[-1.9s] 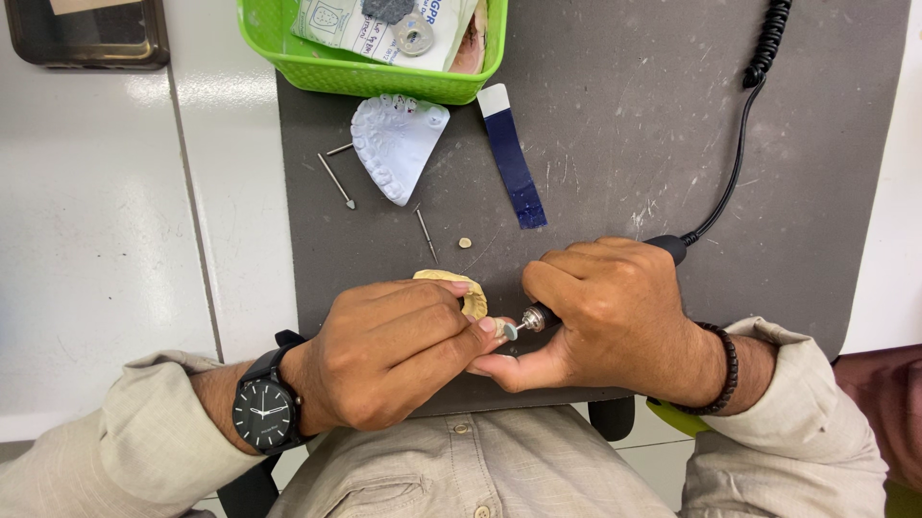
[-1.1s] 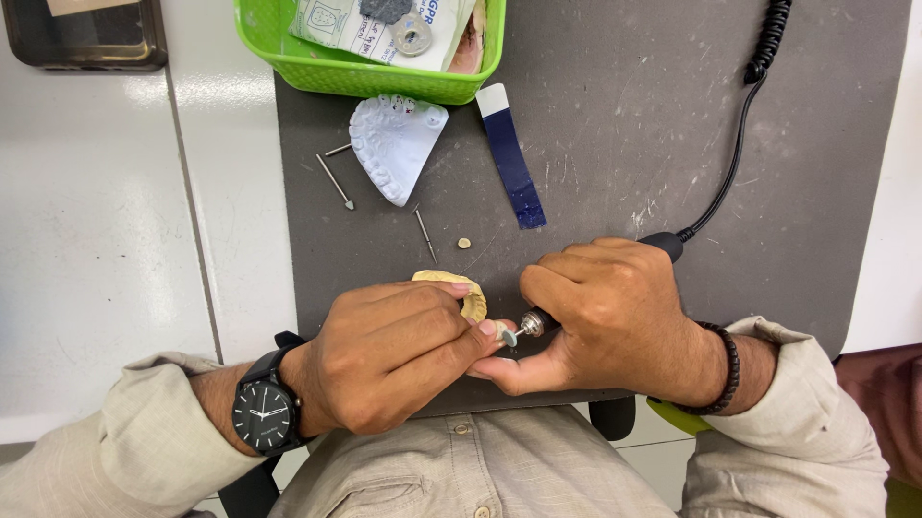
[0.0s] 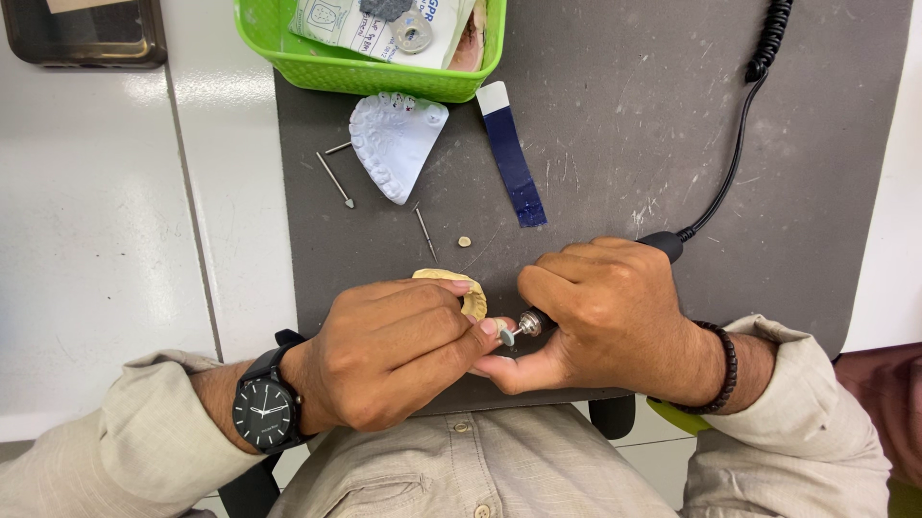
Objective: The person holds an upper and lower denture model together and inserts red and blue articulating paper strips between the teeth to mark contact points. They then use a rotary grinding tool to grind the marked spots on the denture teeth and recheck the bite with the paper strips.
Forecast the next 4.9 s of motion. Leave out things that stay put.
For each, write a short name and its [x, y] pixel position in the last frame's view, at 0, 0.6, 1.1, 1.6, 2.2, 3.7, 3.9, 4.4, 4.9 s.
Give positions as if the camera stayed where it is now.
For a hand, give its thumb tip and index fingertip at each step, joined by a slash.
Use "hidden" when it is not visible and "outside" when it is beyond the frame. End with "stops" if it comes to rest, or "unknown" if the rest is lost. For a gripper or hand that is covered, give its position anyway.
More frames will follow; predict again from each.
black rotary grinding handpiece: [602, 282] [604, 281] [609, 280] [617, 278] [617, 279] [619, 283] [618, 282] [622, 282] [629, 279]
small ivory tooth crown: [498, 327] [499, 326] [500, 328] [505, 325] [512, 342] stops
left hand: [490, 347]/[487, 327] [490, 353]/[488, 325] [487, 354]/[487, 323] [502, 350]/[498, 316] [507, 358]/[506, 325] [504, 353]/[503, 329] [504, 352]/[503, 328] [504, 354]/[506, 323] [500, 355]/[511, 318]
right hand: [473, 354]/[563, 317] [473, 354]/[564, 314] [474, 354]/[567, 317] [477, 367]/[576, 308] [473, 380]/[581, 314] [468, 376]/[581, 318] [468, 376]/[581, 319] [470, 385]/[583, 318] [471, 389]/[593, 319]

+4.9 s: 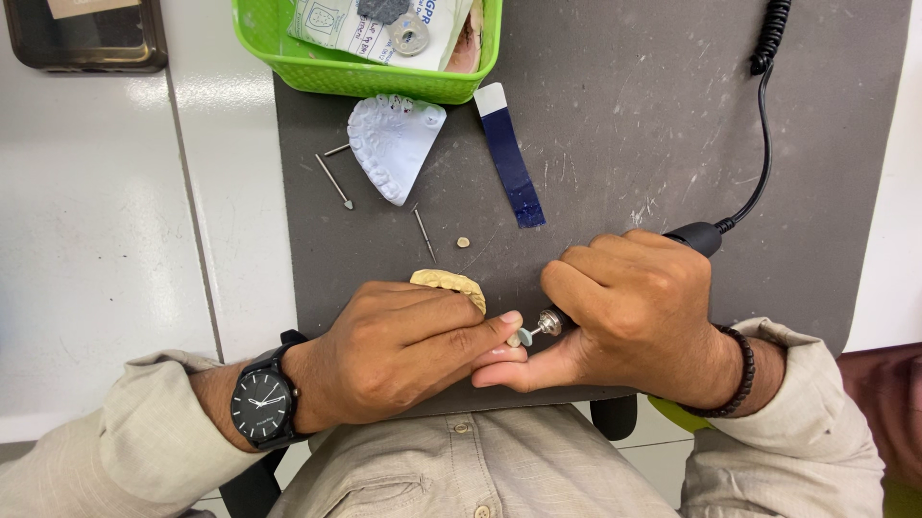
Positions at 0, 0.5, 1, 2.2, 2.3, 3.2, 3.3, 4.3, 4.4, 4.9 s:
black rotary grinding handpiece: [630, 278] [632, 277] [631, 279] [627, 280] [627, 280] [674, 223] [675, 191] [689, 113] stops
small ivory tooth crown: [513, 340] [514, 337] [514, 336] [515, 337] [514, 337] [501, 294] [497, 289] hidden hidden [478, 281]
left hand: [501, 354]/[511, 317] [503, 354]/[512, 318] [503, 354]/[513, 316] [504, 351]/[514, 317] [504, 351]/[514, 317] [491, 317]/[509, 275] [488, 308]/[509, 270] [477, 273]/[488, 260] [480, 272]/[491, 257] [440, 322]/[433, 276]
right hand: [472, 388]/[593, 318] [473, 385]/[596, 317] [473, 383]/[596, 317] [472, 384]/[589, 319] [472, 384]/[590, 319] [538, 262]/[615, 207] [576, 204]/[626, 165] [497, 267]/[498, 268] [494, 277]/[500, 266] [489, 285]/[486, 273]

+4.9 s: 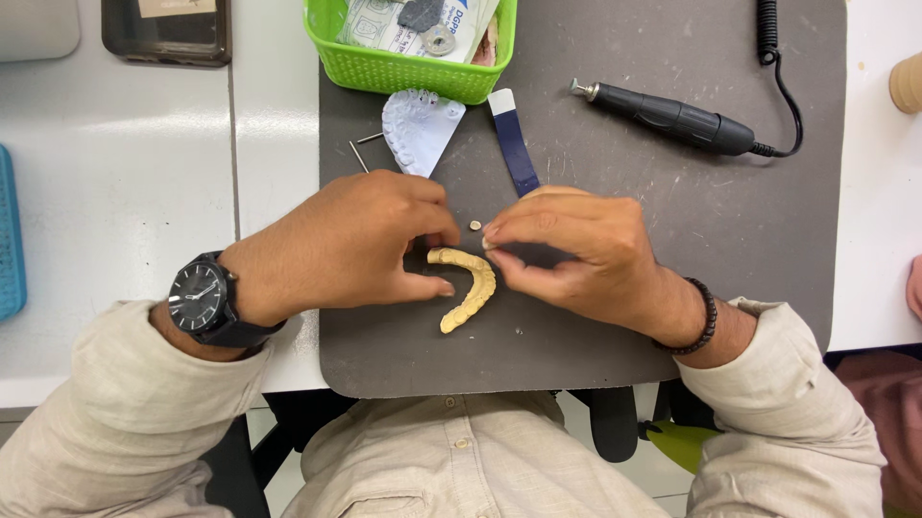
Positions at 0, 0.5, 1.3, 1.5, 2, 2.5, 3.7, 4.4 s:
yellow dental arch model: [475, 281] [485, 285] [486, 284] [487, 284] [486, 284] [487, 286] stops
small ivory tooth crown: [488, 243] [471, 265] [466, 261] [467, 261] [468, 262] hidden hidden hidden
small ivory tooth crown: [475, 224] [475, 224] [475, 224] [475, 224] [475, 224] [475, 224] [476, 225] [515, 235]
left hand: [451, 287]/[446, 246] [455, 274]/[447, 256] [451, 293]/[440, 267] [454, 293]/[437, 268] [453, 291]/[435, 268] [455, 290]/[438, 267] [453, 308]/[463, 268] [465, 281]/[465, 270]
right hand: [497, 251]/[497, 232] [479, 279]/[461, 230] [475, 275]/[470, 243] [473, 275]/[474, 246] [476, 278]/[476, 257] [476, 279]/[472, 264] [484, 239]/[476, 217] [524, 242]/[523, 233]

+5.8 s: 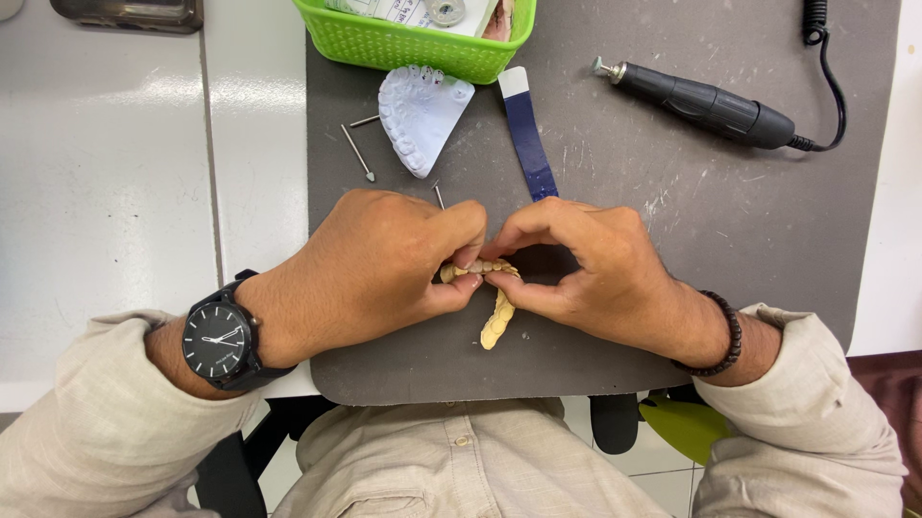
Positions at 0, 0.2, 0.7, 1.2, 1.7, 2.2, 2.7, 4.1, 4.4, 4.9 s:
yellow dental arch model: [496, 291] [496, 290] [497, 290] [496, 291] [497, 289] [498, 288] [500, 287] [532, 278] [574, 411] [568, 402]
left hand: [477, 282]/[455, 253] [476, 283]/[452, 255] [473, 279]/[454, 254] [474, 276]/[455, 257] [473, 278]/[457, 257] [471, 284]/[458, 256] [475, 303]/[461, 261] [490, 287]/[519, 269] [474, 397]/[494, 383] [464, 403]/[484, 390]
right hand: [492, 277]/[507, 235] [495, 274]/[509, 234] [493, 284]/[500, 253] [501, 300]/[495, 273] [504, 308]/[495, 275] [504, 306]/[484, 269] [499, 310]/[506, 258] [533, 266]/[532, 245] [588, 404]/[588, 374] [613, 396]/[595, 374]

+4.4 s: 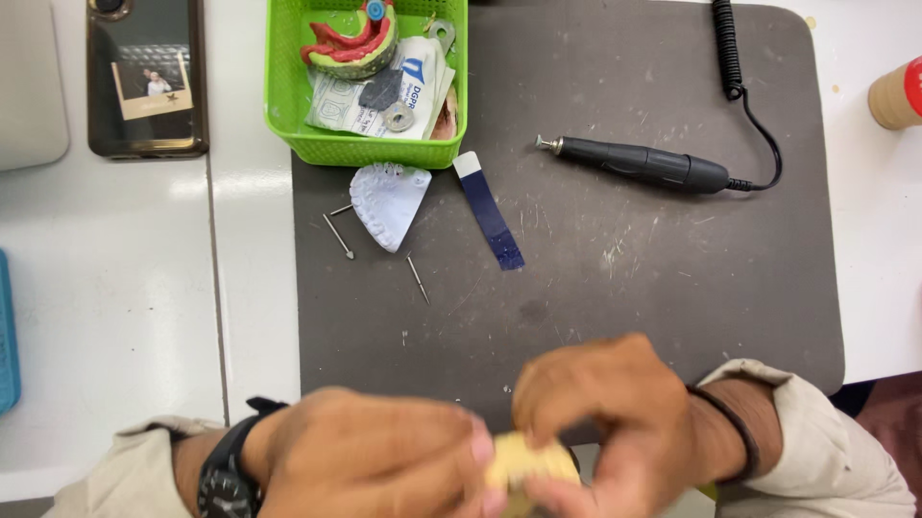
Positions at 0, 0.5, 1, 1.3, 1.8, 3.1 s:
yellow dental arch model: [530, 466] [530, 457] [475, 276] [472, 274] [477, 285] [463, 277]
left hand: [439, 459]/[454, 443] [439, 465]/[457, 450] [447, 276]/[439, 257] [451, 276]/[438, 255] [438, 262]/[426, 257] [429, 252]/[422, 241]
right hand: [541, 459]/[541, 428] [559, 448]/[546, 427] [494, 271]/[478, 244] [487, 279]/[475, 244] [485, 282]/[475, 254] [466, 321]/[444, 243]

